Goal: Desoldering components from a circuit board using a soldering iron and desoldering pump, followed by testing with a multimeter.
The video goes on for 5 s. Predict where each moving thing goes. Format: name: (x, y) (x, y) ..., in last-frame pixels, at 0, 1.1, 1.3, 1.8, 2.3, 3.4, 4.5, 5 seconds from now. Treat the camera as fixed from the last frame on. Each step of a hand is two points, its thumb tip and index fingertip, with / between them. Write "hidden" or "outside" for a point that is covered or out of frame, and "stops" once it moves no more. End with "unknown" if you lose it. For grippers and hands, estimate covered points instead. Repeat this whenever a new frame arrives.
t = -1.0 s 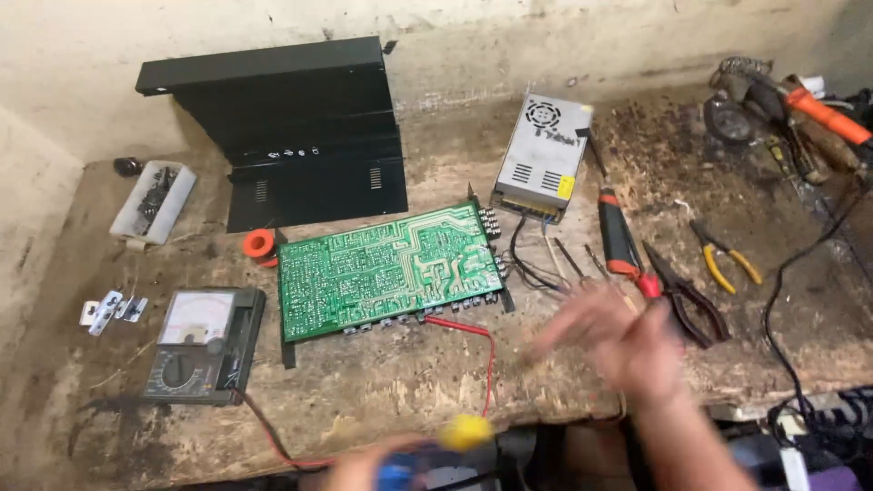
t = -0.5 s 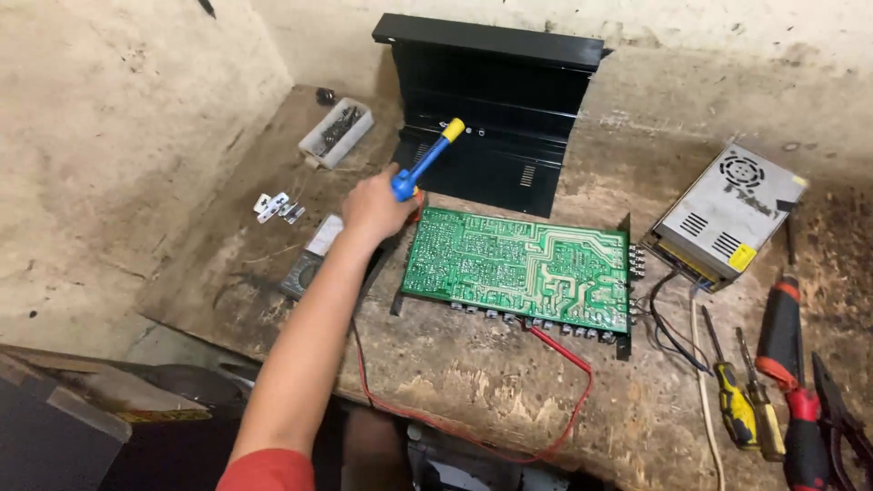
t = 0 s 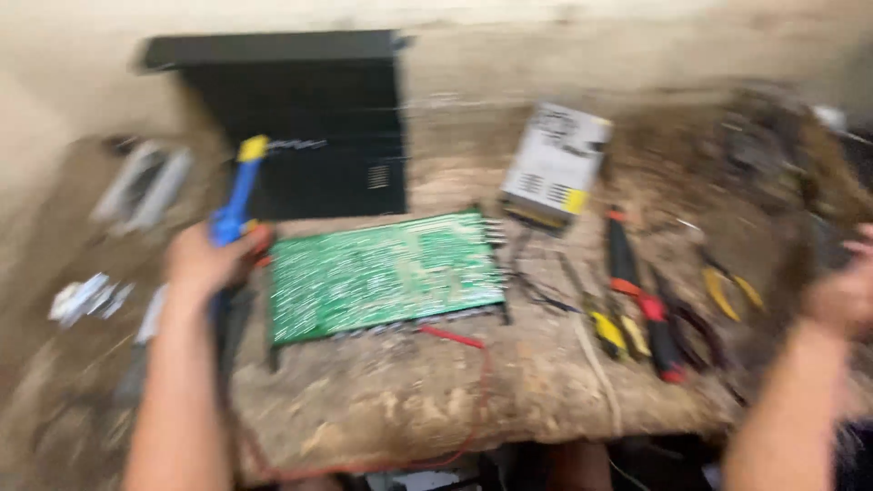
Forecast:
blue desoldering pump with yellow cap: (229, 225) (397, 225) (371, 228) (410, 241) (206, 227) (266, 233) stops
orange solder wire spool: (256, 245) (423, 254) (397, 252) (422, 269) (437, 250) (427, 244) (354, 205) (347, 211)
orange-handled soldering iron: hidden (460, 201) (460, 199) (428, 214) (434, 209) (449, 205) (518, 181) (519, 180)
left hand: (267, 233)/(250, 241) (417, 249)/(419, 238) (395, 250)/(396, 236) (425, 264)/(411, 252) (235, 235)/(198, 233) (435, 241)/(445, 232) (368, 206)/(367, 210) (372, 214)/(368, 221)
right hand: (860, 253)/(841, 242) (473, 232)/(485, 213) (504, 240)/(509, 219) (449, 280)/(475, 228) (458, 252)/(484, 213) (467, 240)/(476, 231) (561, 177)/(550, 189) (564, 173)/(561, 209)

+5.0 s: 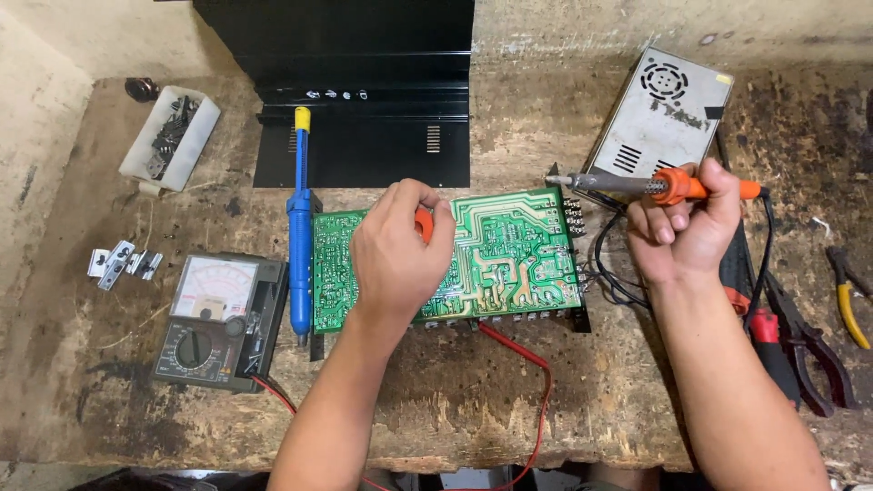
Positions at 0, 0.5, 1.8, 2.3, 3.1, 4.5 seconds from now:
orange solder wire spool: (424, 224) (426, 226) (459, 244) hidden hidden hidden
orange-handled soldering iron: (675, 185) (675, 210) (632, 204) (629, 204) stops
left hand: (438, 204)/(432, 213) (439, 205)/(436, 213) (460, 235)/(458, 241) (463, 233)/(458, 232) (464, 234)/(462, 232) (469, 235)/(471, 226)
right hand: (706, 162)/(692, 211) (706, 187)/(684, 193) (646, 180)/(655, 194) (644, 184)/(651, 195) (640, 184)/(648, 195) (637, 184)/(644, 197)

